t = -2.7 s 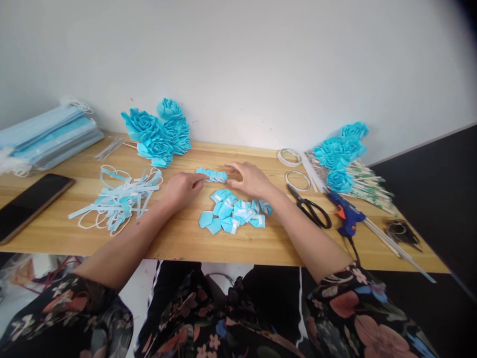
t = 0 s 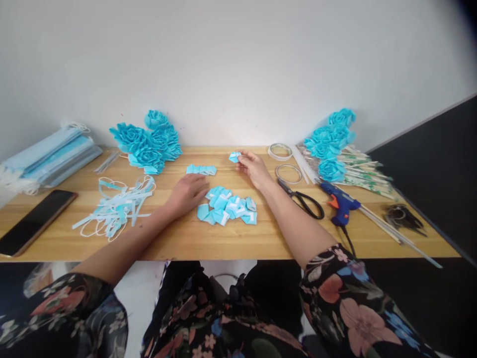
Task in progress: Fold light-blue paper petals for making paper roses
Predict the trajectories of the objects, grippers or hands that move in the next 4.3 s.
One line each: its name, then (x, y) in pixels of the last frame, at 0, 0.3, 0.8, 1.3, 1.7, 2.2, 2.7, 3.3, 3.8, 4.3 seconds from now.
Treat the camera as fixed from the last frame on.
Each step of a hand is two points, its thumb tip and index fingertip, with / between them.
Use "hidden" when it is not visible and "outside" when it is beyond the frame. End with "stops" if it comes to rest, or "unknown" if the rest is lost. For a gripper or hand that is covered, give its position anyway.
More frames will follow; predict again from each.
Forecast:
folded light-blue paper petal: (235, 157) (235, 155) (235, 155) (235, 155) (234, 155) (221, 159) (219, 172) (217, 169) (218, 173) (214, 167)
left hand: (206, 190)/(209, 186) (207, 175)/(207, 178) (204, 162)/(209, 155) (205, 160)/(212, 154) (190, 154)/(196, 146) (218, 168)/(218, 169) (217, 172)/(214, 176) (218, 172)/(214, 177) (219, 174)/(214, 180) (217, 170)/(212, 175)
right hand: (236, 157)/(237, 153) (240, 156)/(240, 150) (239, 156)/(239, 148) (238, 156)/(238, 149) (237, 156)/(238, 148) (222, 165)/(223, 152) (220, 169)/(217, 162) (221, 166)/(219, 162) (223, 163)/(219, 158) (221, 167)/(219, 156)

